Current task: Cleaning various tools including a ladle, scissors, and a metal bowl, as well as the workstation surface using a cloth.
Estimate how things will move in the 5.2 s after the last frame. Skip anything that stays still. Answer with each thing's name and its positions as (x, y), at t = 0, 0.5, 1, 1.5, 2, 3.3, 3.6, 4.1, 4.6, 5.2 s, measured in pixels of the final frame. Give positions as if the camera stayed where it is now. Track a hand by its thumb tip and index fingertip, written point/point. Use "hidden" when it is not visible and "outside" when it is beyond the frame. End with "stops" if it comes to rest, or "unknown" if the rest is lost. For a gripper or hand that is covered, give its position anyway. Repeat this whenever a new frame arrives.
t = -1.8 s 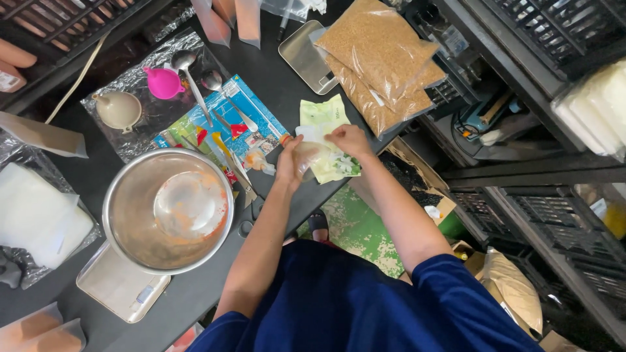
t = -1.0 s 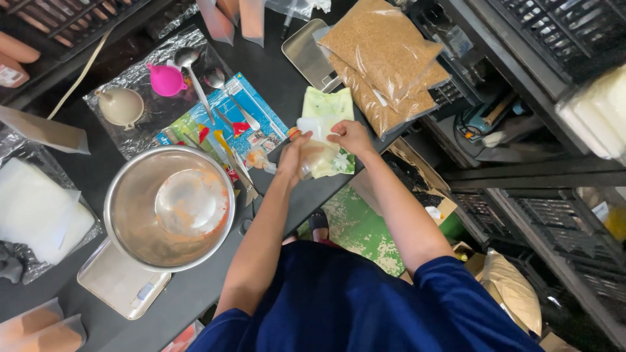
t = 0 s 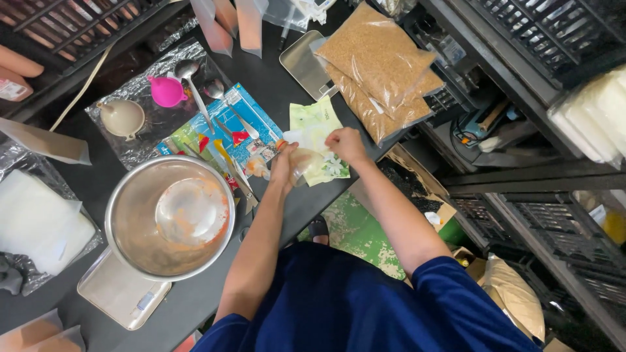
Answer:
clear glass bottle with red neck ring: (300, 161) (299, 159) (300, 158) (305, 157) (317, 156) (309, 138) (327, 160) (350, 173) (348, 160) (313, 140)
white wet wipe: (318, 139) (327, 139) (327, 139) (337, 130) (332, 128) (315, 130) (320, 165) (330, 148) (346, 187) (340, 140)
light green wet wipe pack: (319, 141) (319, 141) (319, 141) (319, 141) (328, 140) (349, 272) stops
left hand: (296, 145)/(295, 146) (295, 142)/(291, 148) (298, 140)/(294, 146) (304, 138)/(296, 141) (320, 135)/(325, 139) (306, 108)/(310, 112) (320, 134)/(337, 122) (367, 153)/(365, 134) (362, 136)/(354, 118) (324, 151)/(311, 127)
right hand: (326, 144)/(324, 142) (341, 134)/(338, 136) (336, 132)/(332, 132) (352, 112)/(346, 118) (329, 123)/(334, 116) (316, 175)/(310, 141) (316, 225)/(303, 139) (298, 226)/(313, 154) (408, 192)/(349, 129) (363, 144)/(333, 113)

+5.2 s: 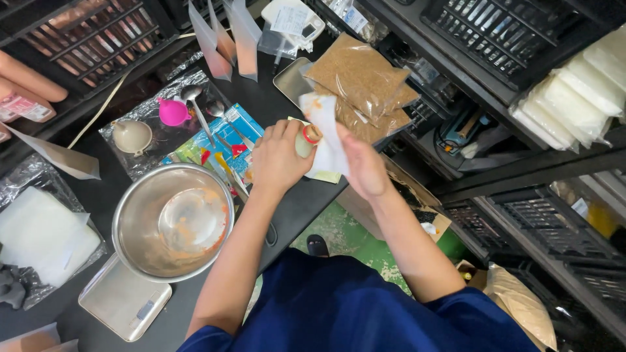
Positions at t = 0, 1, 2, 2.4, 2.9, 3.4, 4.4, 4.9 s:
clear glass bottle with red neck ring: (303, 144) (308, 160) (319, 140) (320, 146) (305, 153) (288, 165) (285, 129) (285, 124)
white wet wipe: (325, 135) (317, 127) (313, 109) (309, 110) (310, 117) (331, 105) (337, 136) (296, 108)
left hand: (314, 153)/(301, 133) (317, 133)/(309, 124) (335, 158)/(301, 120) (317, 152)/(315, 133) (282, 131)/(293, 122) (261, 151)/(324, 151) (289, 144)/(293, 111) (258, 110)/(291, 111)
right hand: (344, 135)/(318, 114) (317, 112)/(323, 125) (312, 96)/(321, 105) (305, 90)/(321, 107) (306, 100)/(319, 116) (333, 98)/(319, 102) (326, 138)/(316, 135) (309, 132)/(293, 120)

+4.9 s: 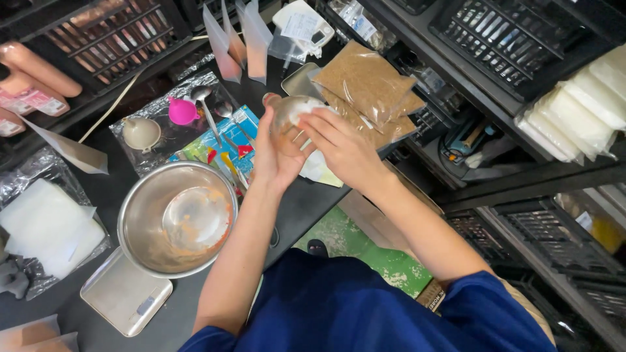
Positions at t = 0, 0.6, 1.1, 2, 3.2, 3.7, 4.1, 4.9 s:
clear glass bottle with red neck ring: (291, 125) (280, 122) (295, 147) (269, 129) (269, 129) (269, 129) (269, 129) hidden
white wet wipe: (304, 110) (308, 117) (309, 160) (288, 138) (111, 212) (155, 192) (205, 172) (175, 215)
large stainless steel bowl: (178, 219) (178, 219) (178, 219) (178, 219) (166, 244) (88, 274) (98, 254) (181, 202)
left hand: (266, 111)/(298, 113) (252, 111)/(287, 109) (293, 137)/(282, 132) (287, 131)/(286, 132) (95, 251)/(113, 232) (37, 247)/(26, 284) (69, 237)/(74, 267) (114, 213)/(125, 236)
right hand: (316, 133)/(300, 121) (314, 136)/(308, 118) (314, 157)/(311, 148) (300, 134)/(298, 128) (111, 217)/(110, 211) (174, 208)/(174, 209) (216, 193)/(207, 196) (177, 225)/(185, 223)

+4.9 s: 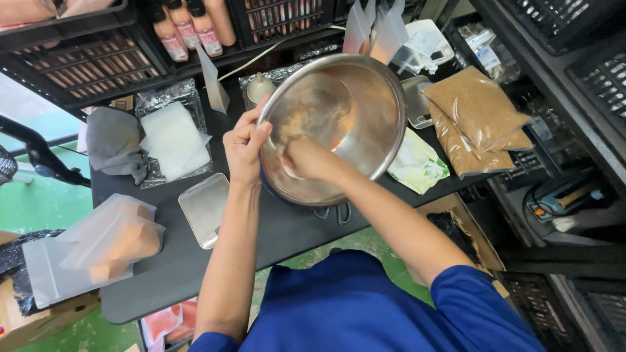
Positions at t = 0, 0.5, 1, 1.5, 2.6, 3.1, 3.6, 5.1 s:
white wet wipe: (285, 156) (284, 161) hidden hidden (284, 109) (286, 114) (281, 142) (302, 93)
large stainless steel bowl: (331, 130) (334, 122) (341, 131) (325, 130) (321, 128) (320, 126) (314, 118) (316, 137)
left hand: (270, 125)/(265, 148) (265, 121)/(262, 143) (294, 129)/(286, 152) (276, 127)/(268, 155) (260, 133)/(264, 154) (253, 137)/(262, 152) (255, 133)/(262, 151) (269, 148)/(267, 171)
right hand: (284, 165)/(289, 166) (283, 157)/(282, 160) (285, 144)/(284, 135) (296, 100)/(295, 99) (280, 112)/(274, 109) (290, 126)/(286, 126) (289, 151)/(283, 153) (307, 96)/(296, 99)

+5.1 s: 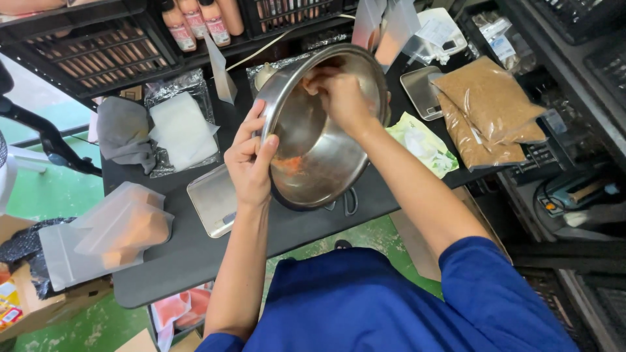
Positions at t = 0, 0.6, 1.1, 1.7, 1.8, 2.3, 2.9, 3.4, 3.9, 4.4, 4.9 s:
white wet wipe: (311, 83) (315, 86) (299, 123) (281, 164) (288, 163) (315, 142) (399, 124) (439, 128) (400, 134) (376, 143) (361, 146)
crumpled orange-stained wipe: hidden hidden (358, 152) (358, 152) (358, 152) (358, 152) (358, 152) (358, 152) (364, 144) (360, 134) (361, 134)
large stainless steel bowl: (325, 127) (309, 115) (325, 115) (310, 137) (304, 136) (302, 136) (259, 156) stops
left hand: (278, 138)/(276, 161) (264, 134)/(264, 159) (304, 143)/(287, 171) (254, 145)/(259, 164) (251, 144)/(258, 161) (244, 142)/(256, 148) (215, 177)/(218, 178) (388, 153)/(384, 155) (353, 137)/(349, 138) (336, 130)/(340, 129) (362, 145)/(358, 129)
right hand: (315, 86)/(305, 90) (315, 98)/(316, 100) (280, 156)/(281, 159) (283, 162)/(279, 150) (290, 160)/(287, 148) (319, 139)/(316, 129) (402, 125)/(403, 114) (442, 130)/(445, 119) (404, 134)/(403, 127) (381, 140)/(379, 132) (360, 145)/(360, 136)

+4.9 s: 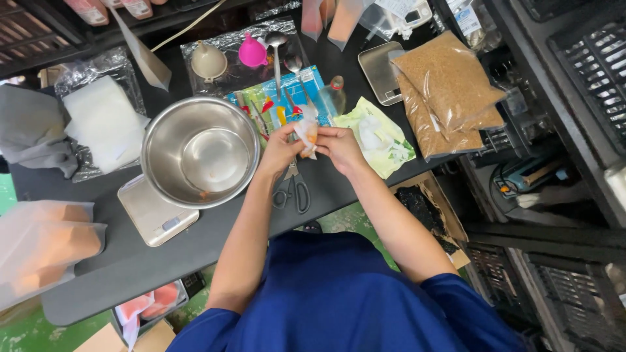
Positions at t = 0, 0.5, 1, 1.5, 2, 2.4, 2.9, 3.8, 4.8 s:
white wet wipe: (311, 140) (287, 157) (243, 154) (232, 132) (162, 173) (212, 110) (193, 164) (213, 148) (284, 117)
crumpled orange-stained wipe: (305, 131) (278, 152) (235, 156) (224, 132) (150, 175) (197, 117) (184, 170) (202, 156) (279, 123)
large stainless steel bowl: (201, 153) (201, 153) (201, 153) (220, 148) (196, 137) (199, 131) (230, 132) (282, 126) (282, 127)
left hand: (311, 139)/(307, 120) (286, 149)/(284, 134) (224, 157)/(220, 143) (180, 178)/(169, 167) (119, 161)/(123, 174) (126, 169)/(132, 187) (159, 174)/(160, 190) (197, 163)/(200, 171) (225, 156)/(219, 172)
right hand: (309, 138)/(309, 128) (292, 133)/(293, 127) (245, 147)/(247, 141) (233, 125)/(232, 117) (171, 171)/(163, 175) (217, 118)/(216, 115) (179, 160)/(173, 152) (209, 142)/(200, 140) (288, 124)/(283, 121)

